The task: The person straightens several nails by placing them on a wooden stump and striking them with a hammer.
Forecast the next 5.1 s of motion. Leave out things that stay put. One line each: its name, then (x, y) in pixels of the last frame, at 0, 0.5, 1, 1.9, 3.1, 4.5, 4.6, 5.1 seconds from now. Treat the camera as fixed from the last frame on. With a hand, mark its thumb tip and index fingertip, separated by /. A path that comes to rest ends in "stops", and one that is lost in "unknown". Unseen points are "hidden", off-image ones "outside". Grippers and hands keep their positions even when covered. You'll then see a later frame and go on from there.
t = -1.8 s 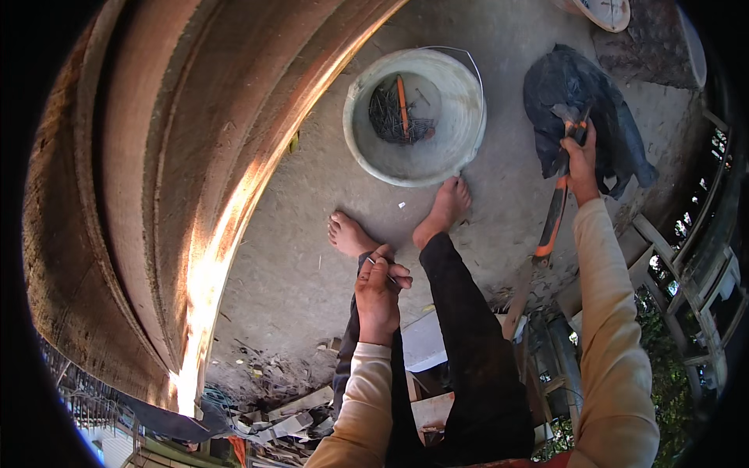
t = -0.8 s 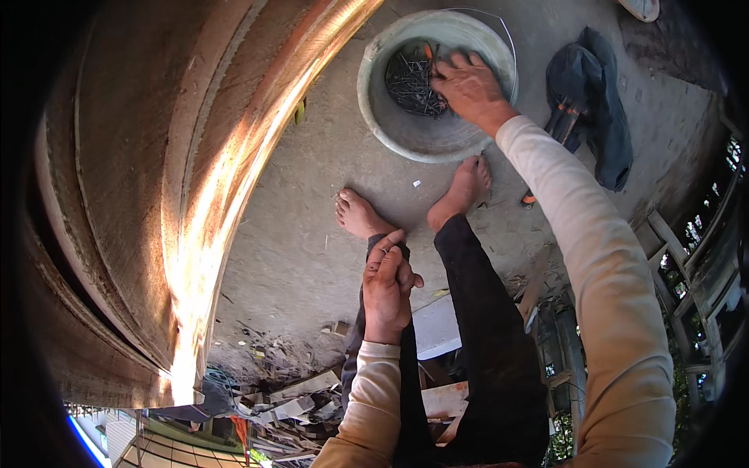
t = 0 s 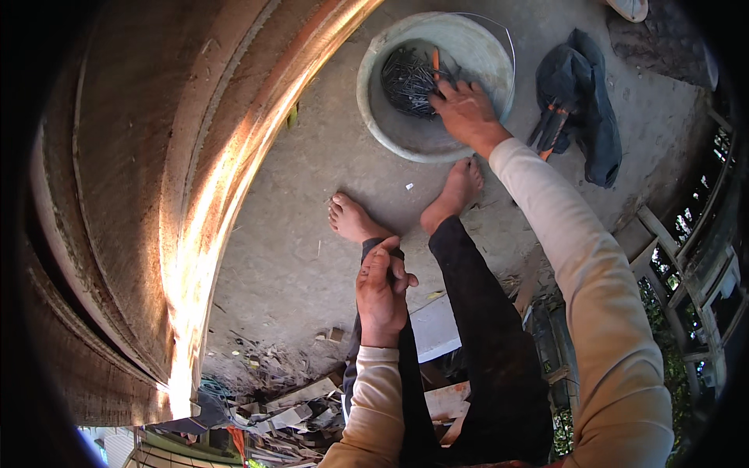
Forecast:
single metal nail: hidden hidden hidden (455, 114) hidden hidden (404, 246) (463, 96)
right hand: (443, 104)/(430, 96) (452, 92)/(448, 92) (436, 69)/(432, 59) (458, 127)/(457, 130) (447, 83)/(437, 74) (424, 177)/(418, 169) (419, 244)/(417, 227) (470, 103)/(468, 97)

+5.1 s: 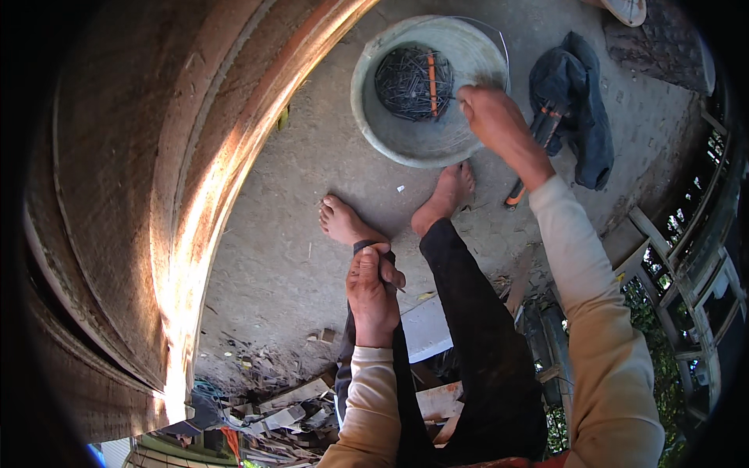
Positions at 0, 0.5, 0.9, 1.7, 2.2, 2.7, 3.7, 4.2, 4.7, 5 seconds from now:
orange pencil: (433, 84) (433, 84) (433, 84) (433, 84) (433, 84) (433, 84) (433, 84) (433, 84) outside hidden
left hand: (363, 250)/(383, 248) (373, 246)/(392, 246) (377, 248)/(391, 245) (379, 305)/(388, 303) (371, 350)/(389, 348) unknown
right hand: (460, 106)/(458, 100) (436, 87)/(434, 81) (441, 81)/(439, 75) (473, 94)/(465, 95) (499, 59)/(500, 60) unknown

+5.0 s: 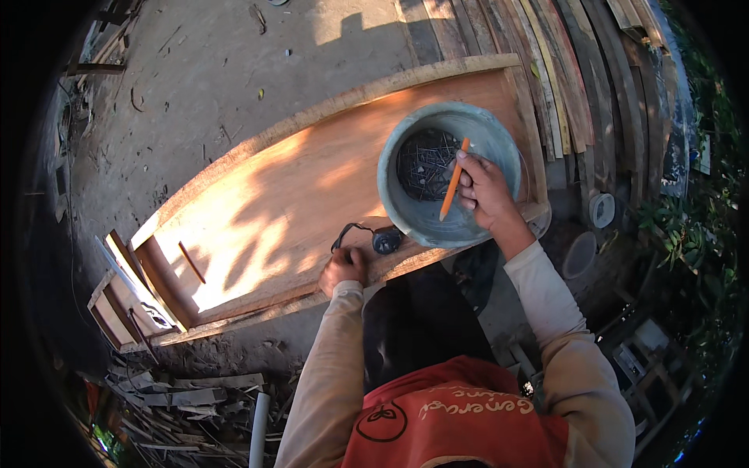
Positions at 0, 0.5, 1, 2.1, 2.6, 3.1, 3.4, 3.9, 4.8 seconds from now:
orange pencil: (454, 179) (455, 178) (456, 178) (452, 174) (449, 160) (451, 170) (453, 163) (455, 156) (454, 165)
handful of bent nails: hidden hidden hidden hidden hidden (451, 146) (439, 158) (442, 155) (448, 149)
right hand: (457, 156)/(454, 171) (471, 161)/(465, 174) (466, 162)/(452, 171) (445, 163)/(454, 162) (427, 190)/(428, 188) (446, 155)/(444, 158) (433, 161)/(431, 162) (417, 184)/(421, 181) (443, 156)/(443, 160)

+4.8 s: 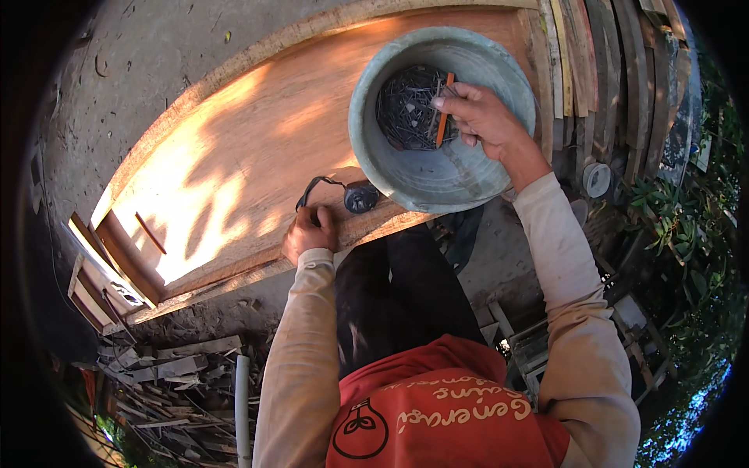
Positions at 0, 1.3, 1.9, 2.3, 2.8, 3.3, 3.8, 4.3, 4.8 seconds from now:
orange pencil: (445, 111) (448, 108) (447, 106) (445, 113) (448, 105) (444, 103) (427, 102) (415, 131) (415, 131)
handful of bent nails: (444, 90) hidden hidden hidden hidden hidden hidden hidden (437, 122)
right hand: (437, 99)/(436, 104) (437, 142)/(422, 128) (448, 118)/(431, 100) (449, 112)/(442, 88) (434, 141)/(422, 122) (438, 143)/(427, 109) (429, 148)/(423, 122) (437, 135)/(430, 118) (432, 129)/(434, 124)

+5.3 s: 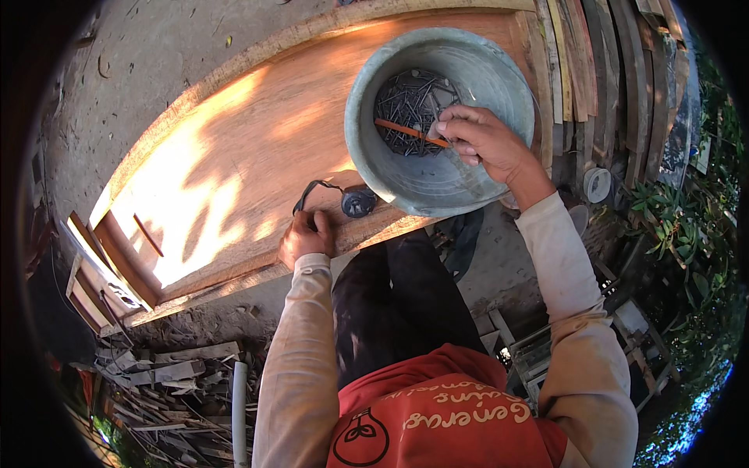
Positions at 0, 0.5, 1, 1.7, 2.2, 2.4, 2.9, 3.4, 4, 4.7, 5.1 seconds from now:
handful of bent nails: (440, 118) (478, 117) hidden hidden hidden hidden (431, 104) (461, 113) (453, 96) (442, 88) (445, 98)
right hand: (439, 127)/(436, 130) (470, 96)/(458, 101) (434, 107)/(440, 99) (434, 107)/(440, 101) (427, 99)/(428, 94) (423, 101)/(429, 97) (421, 116)/(422, 115) (453, 102)/(455, 106) (444, 99)/(443, 93) (436, 99)/(438, 98) (443, 104)/(448, 105)

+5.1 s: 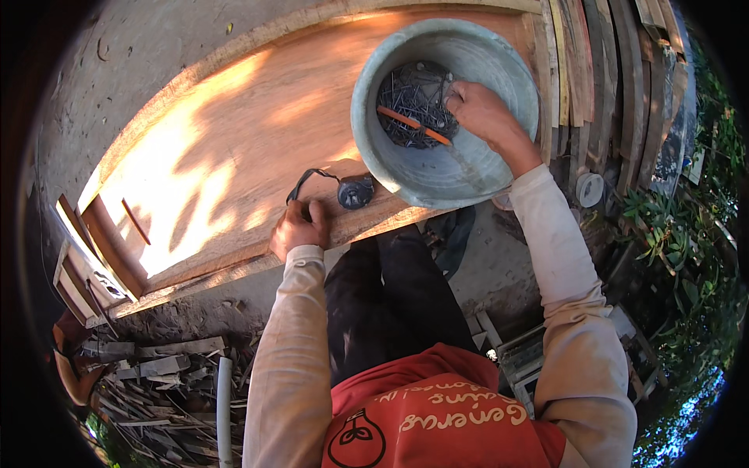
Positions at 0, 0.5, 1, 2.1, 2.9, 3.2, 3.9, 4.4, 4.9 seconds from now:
orange pencil: (414, 124) (414, 124) (414, 124) (418, 119) (373, 109) (375, 108) (413, 88) stops
handful of bent nails: (446, 94) (446, 80) hidden (441, 92) (435, 109) (437, 103) (442, 90) (445, 100) (448, 90)
right hand: (444, 99)/(448, 101) (447, 86)/(446, 81) (460, 133)/(457, 127) (439, 89)/(442, 90) (434, 118)/(429, 104) (418, 142)/(407, 134) (447, 82)/(446, 81) (455, 90)/(442, 92) (448, 89)/(449, 79)

